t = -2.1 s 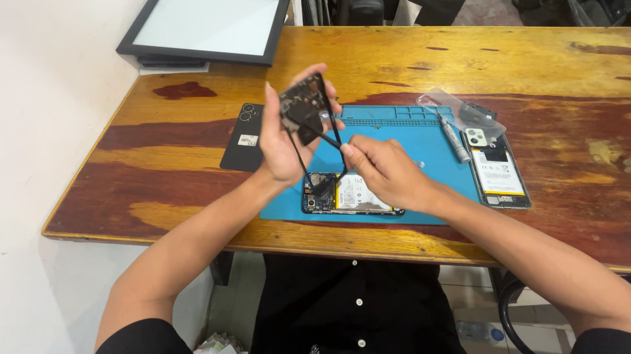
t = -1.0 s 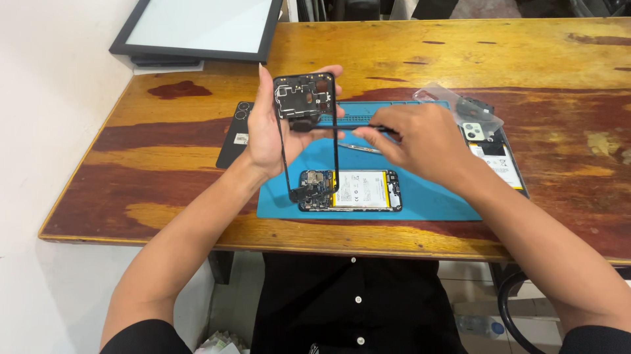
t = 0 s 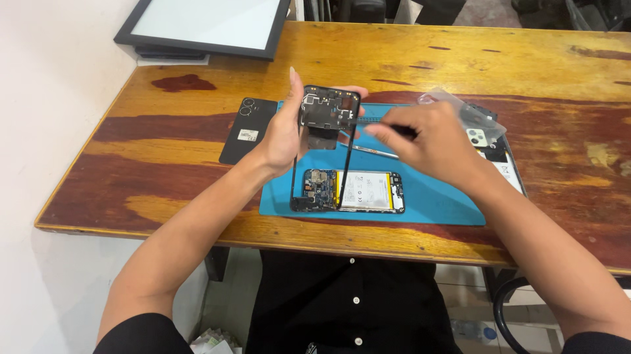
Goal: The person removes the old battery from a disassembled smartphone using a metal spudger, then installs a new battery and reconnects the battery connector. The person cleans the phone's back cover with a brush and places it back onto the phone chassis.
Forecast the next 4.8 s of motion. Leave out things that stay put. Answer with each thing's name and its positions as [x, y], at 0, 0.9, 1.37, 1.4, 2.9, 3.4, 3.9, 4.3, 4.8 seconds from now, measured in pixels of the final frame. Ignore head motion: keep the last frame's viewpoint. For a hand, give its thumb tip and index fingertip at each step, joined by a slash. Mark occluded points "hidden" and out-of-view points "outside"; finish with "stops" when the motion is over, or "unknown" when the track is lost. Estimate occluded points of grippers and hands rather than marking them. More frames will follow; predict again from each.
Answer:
black plastic phone back frame: [324, 148] [320, 145] [303, 115] [300, 111] [357, 103] [354, 135] [348, 151] [350, 153] [353, 168]
black-handled brush: [380, 125] [386, 109] [390, 100] [391, 100] [383, 133] stops
left hand: [290, 70]/[363, 92] [280, 69]/[353, 85] [243, 47]/[316, 47] [237, 44]/[310, 42] [307, 66]/[319, 88] [317, 165]/[318, 120] [317, 135]/[327, 131] [320, 138]/[329, 142] [314, 186]/[321, 145]
right hand: [371, 130]/[383, 131] [381, 120]/[394, 116] [391, 111]/[400, 110] [393, 108]/[402, 107] [379, 130]/[399, 72] [373, 152]/[391, 120] [374, 143]/[377, 156] [375, 144]/[385, 162] [381, 182]/[387, 155]

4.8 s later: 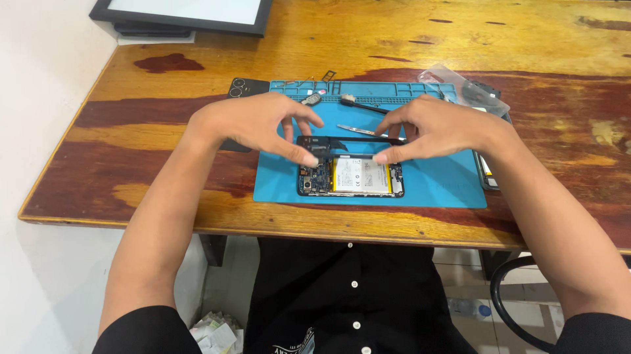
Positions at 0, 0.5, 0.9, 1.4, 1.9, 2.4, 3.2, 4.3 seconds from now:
black plastic phone back frame: [350, 149] [352, 171] [353, 172] [353, 173] [352, 165] [374, 128] [374, 129] [349, 171]
left hand: [309, 169]/[316, 125] [306, 205]/[315, 146] [306, 208]/[319, 146] [305, 209]/[318, 147] [315, 186]/[322, 133] [321, 189]/[329, 94] [324, 188]/[326, 96] [299, 202]/[321, 144]
right hand: [380, 164]/[385, 135] [378, 205]/[391, 151] [379, 206]/[388, 150] [379, 208]/[390, 152] [383, 192]/[393, 144] [399, 152]/[422, 119] [399, 152]/[420, 119] [379, 198]/[385, 148]

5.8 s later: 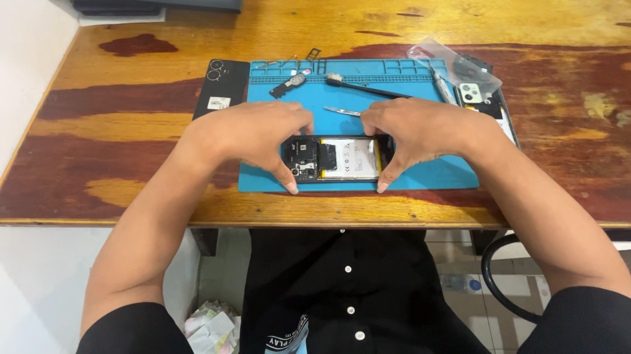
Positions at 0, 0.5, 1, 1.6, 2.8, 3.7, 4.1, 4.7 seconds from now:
left hand: [291, 192]/[304, 135] [290, 195]/[308, 132] [290, 194]/[299, 134] [286, 193]/[300, 133] [287, 193]/[303, 132] [287, 194]/[295, 134] [285, 192]/[291, 131] [285, 193]/[288, 130]

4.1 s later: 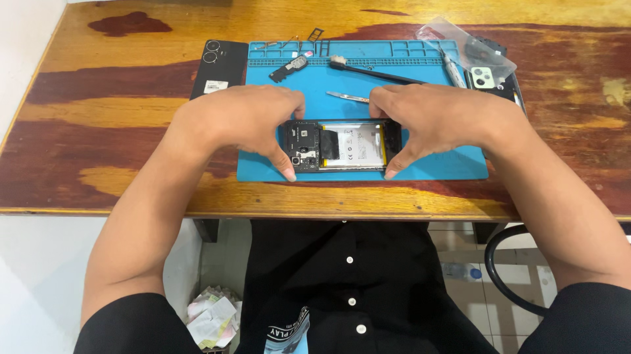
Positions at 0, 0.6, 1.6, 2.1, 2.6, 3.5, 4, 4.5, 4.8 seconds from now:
black plastic phone back frame: [341, 146] [342, 146] [333, 64] [343, 39] [341, 36] [337, 58] [345, 73] [340, 66] [339, 75]
phone chassis with exposed circuit board and battery: [342, 148] [342, 147] [335, 65] [345, 39] [344, 35] [337, 56] [345, 73] [340, 66] [339, 75]
left hand: [287, 180]/[293, 116] [287, 181]/[290, 116] [284, 40]/[293, 34] outside/[290, 10] [295, 48]/[280, 8] [319, 59]/[321, 52] [335, 73]/[351, 62] [320, 69]/[343, 55] [360, 101]/[376, 72]
right hand: [388, 179]/[378, 115] [390, 181]/[374, 112] [367, 112]/[365, 40] [375, 69]/[367, 37] [377, 67]/[368, 33] [362, 86]/[356, 52] [355, 94]/[357, 65] [356, 93]/[354, 59] [357, 96]/[360, 70]

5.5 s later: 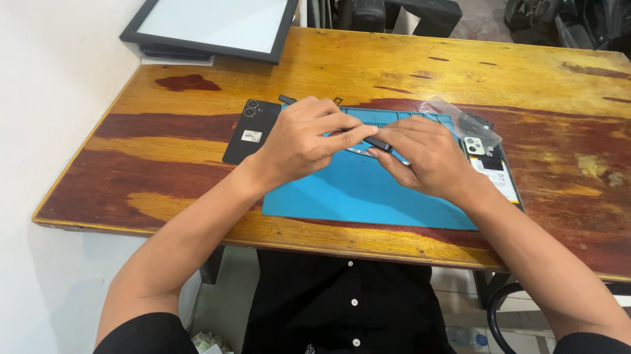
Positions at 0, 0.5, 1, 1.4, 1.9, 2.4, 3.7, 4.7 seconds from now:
black plastic phone back frame: [345, 128] [351, 124] [349, 124] [350, 125] [371, 134] [364, 141] [379, 144] [362, 146]
phone chassis with exposed circuit board and battery: [345, 128] [351, 124] [349, 124] [350, 125] [368, 139] [361, 148] [375, 149] [360, 151]
left hand: [343, 132]/[372, 128] [350, 133]/[374, 128] [348, 131]/[374, 121] [344, 128]/[370, 122] [354, 126]/[361, 110] [356, 121]/[360, 109] [369, 139]/[372, 122] [357, 128]/[358, 118]
right hand: [372, 153]/[376, 135] [372, 152]/[373, 130] [375, 145]/[379, 130] [375, 145]/[380, 128] [377, 147]/[386, 132] [376, 161]/[379, 138] [402, 132]/[405, 130] [372, 156]/[392, 151]

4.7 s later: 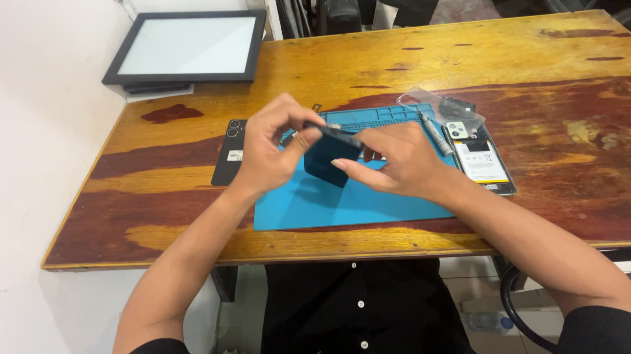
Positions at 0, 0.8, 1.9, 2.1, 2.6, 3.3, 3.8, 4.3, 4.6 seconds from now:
black plastic phone back frame: [330, 152] [325, 141] [320, 141] [324, 141] [321, 151] [324, 156] [321, 155] [326, 161] [328, 161]
phone chassis with exposed circuit board and battery: [328, 157] [322, 145] [317, 145] [321, 145] [319, 156] [324, 159] [319, 161] [324, 167] [326, 168]
left hand: [322, 135]/[321, 126] [306, 117]/[303, 112] [298, 107]/[298, 105] [302, 110]/[302, 107] [314, 143]/[318, 132] [326, 157]/[328, 145] [311, 148]/[317, 138] [320, 158]/[325, 151] [321, 159]/[326, 153]
right hand: [342, 160]/[360, 153] [335, 178]/[361, 168] [331, 176]/[368, 179] [337, 175]/[372, 177] [331, 173]/[358, 178] [327, 168]/[356, 176] [336, 170]/[362, 175] stops

